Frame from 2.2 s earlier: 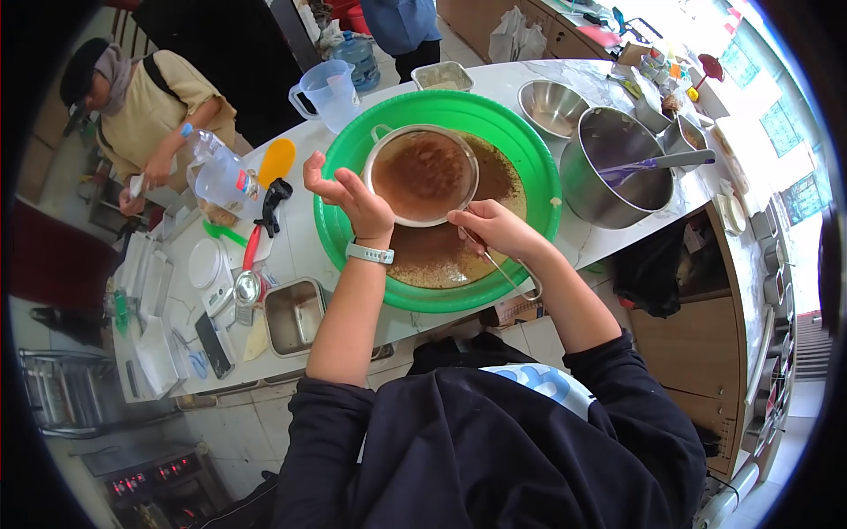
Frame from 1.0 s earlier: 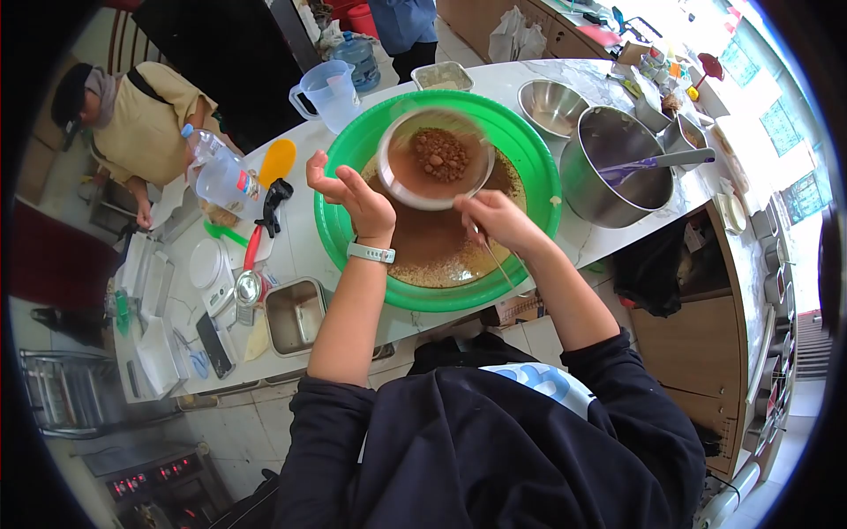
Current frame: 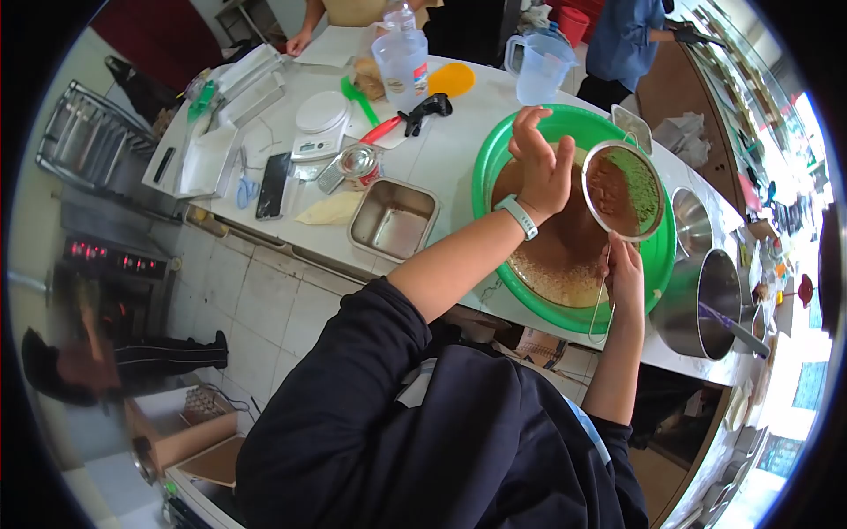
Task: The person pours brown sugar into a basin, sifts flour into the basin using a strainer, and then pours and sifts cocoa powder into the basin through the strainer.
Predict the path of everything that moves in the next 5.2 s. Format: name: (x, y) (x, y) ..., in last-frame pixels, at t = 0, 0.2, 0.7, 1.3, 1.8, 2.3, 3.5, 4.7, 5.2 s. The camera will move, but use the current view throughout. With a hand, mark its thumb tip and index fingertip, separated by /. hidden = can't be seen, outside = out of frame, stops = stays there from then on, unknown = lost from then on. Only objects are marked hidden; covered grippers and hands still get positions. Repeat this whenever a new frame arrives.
metal mesh strainer with wire handle: (623, 192) (612, 191) (609, 190) (628, 192) (618, 197) (629, 202) (642, 209) (624, 210) (629, 214)
left hand: (569, 143)/(545, 112) (567, 140)/(545, 111) (568, 140)/(545, 110) (542, 119)/(560, 101) (521, 96)/(539, 89) (549, 115)/(548, 92) (346, 68)/(346, 81) (345, 146)/(349, 140) (408, 182)/(413, 175)
right hand: (612, 233)/(604, 250) (609, 234)/(602, 254) (606, 236)/(600, 257) (617, 235)/(608, 254) (606, 243)/(599, 265) (616, 240)/(604, 260) (638, 254)/(629, 268) (622, 261)/(619, 286) (631, 262)/(628, 285)

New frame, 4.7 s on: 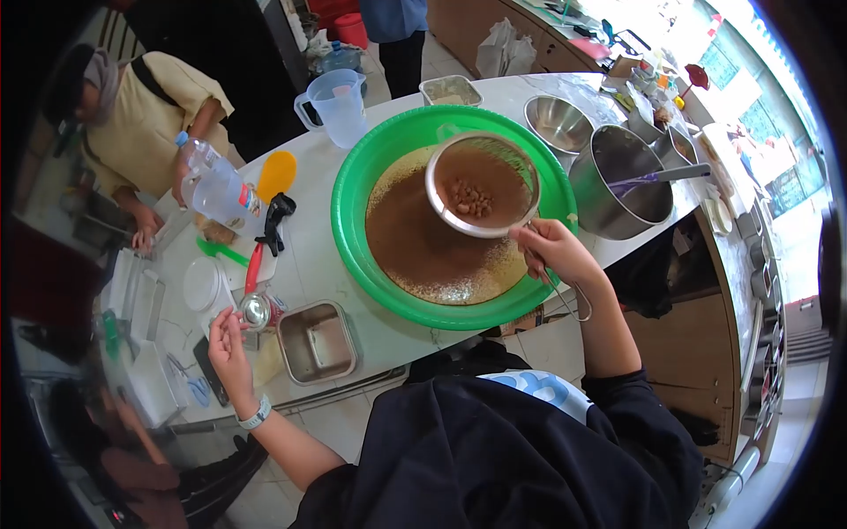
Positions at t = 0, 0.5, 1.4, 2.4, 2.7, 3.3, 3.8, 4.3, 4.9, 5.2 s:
metal mesh strainer with wire handle: (483, 185) (490, 184) (515, 203) (461, 202) (483, 198) (463, 194) (442, 177) (457, 182) (431, 175) (439, 181)
left hand: (232, 319)/(231, 309) (291, 326)/(292, 313) (515, 240)/(525, 240) (473, 256)/(469, 265) (486, 250)/(488, 260) (466, 250)/(465, 259) (458, 226)/(459, 235) (466, 225)/(471, 233) (454, 218)/(460, 226) (457, 223)/(461, 229)
right hand: (514, 230)/(529, 251) (523, 222)/(537, 240) (536, 268)/(531, 289) (606, 111)/(564, 95) (518, 116)/(496, 85) (496, 127)/(470, 88) (508, 97)/(473, 87) (515, 97)/(478, 85) (529, 94)/(490, 76) (521, 98)/(486, 80)

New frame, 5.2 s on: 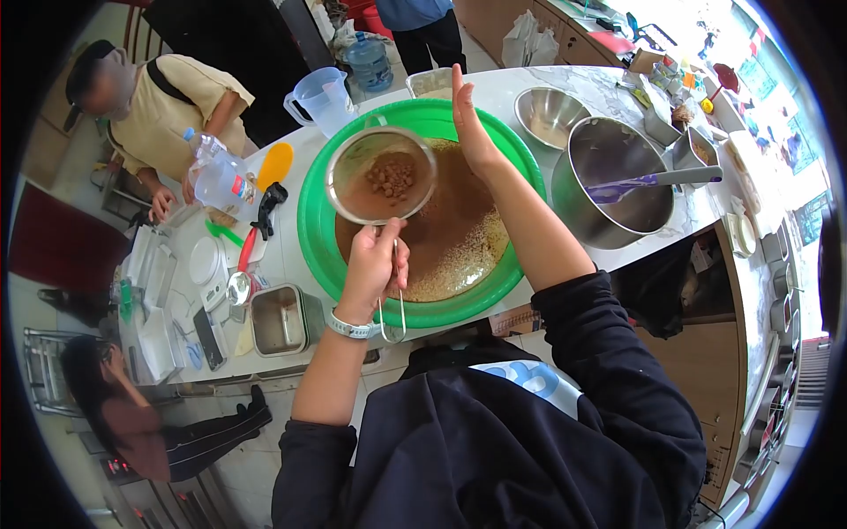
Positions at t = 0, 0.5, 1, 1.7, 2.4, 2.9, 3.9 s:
metal mesh strainer with wire handle: (381, 177) (390, 171) (401, 171) (408, 194) (405, 179) (402, 178) (414, 187)
left hand: (394, 220)/(407, 226) (408, 215)/(418, 223) (409, 214)/(420, 220) (413, 233)/(422, 241) (411, 222)/(422, 231) (412, 223)/(423, 230) (414, 229)/(424, 237)
right hand: (467, 87)/(445, 71) (467, 87)/(451, 71) (464, 88)/(448, 72) (487, 83)/(465, 66) (460, 95)/(443, 77) unknown

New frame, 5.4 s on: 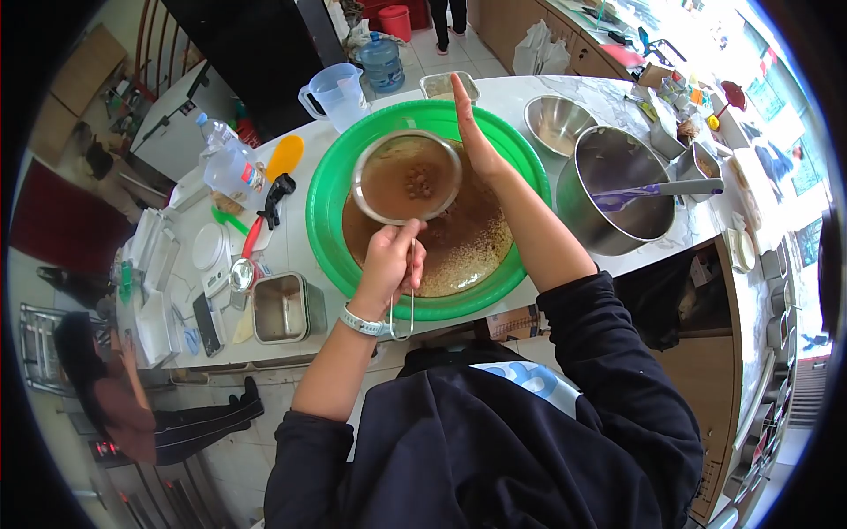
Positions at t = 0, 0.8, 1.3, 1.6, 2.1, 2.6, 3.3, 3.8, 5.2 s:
metal mesh strainer with wire handle: (408, 179) (395, 177) (400, 178) (420, 181) (418, 180) (407, 174) (396, 192) (380, 198) (391, 196)
left hand: (414, 221)/(425, 229) (410, 217)/(421, 224) (419, 221)/(429, 231) (425, 227)/(434, 235) (421, 221)/(430, 230) (429, 224)/(436, 232) (411, 238)/(421, 246) (395, 241)/(411, 245) (396, 245)/(413, 251)

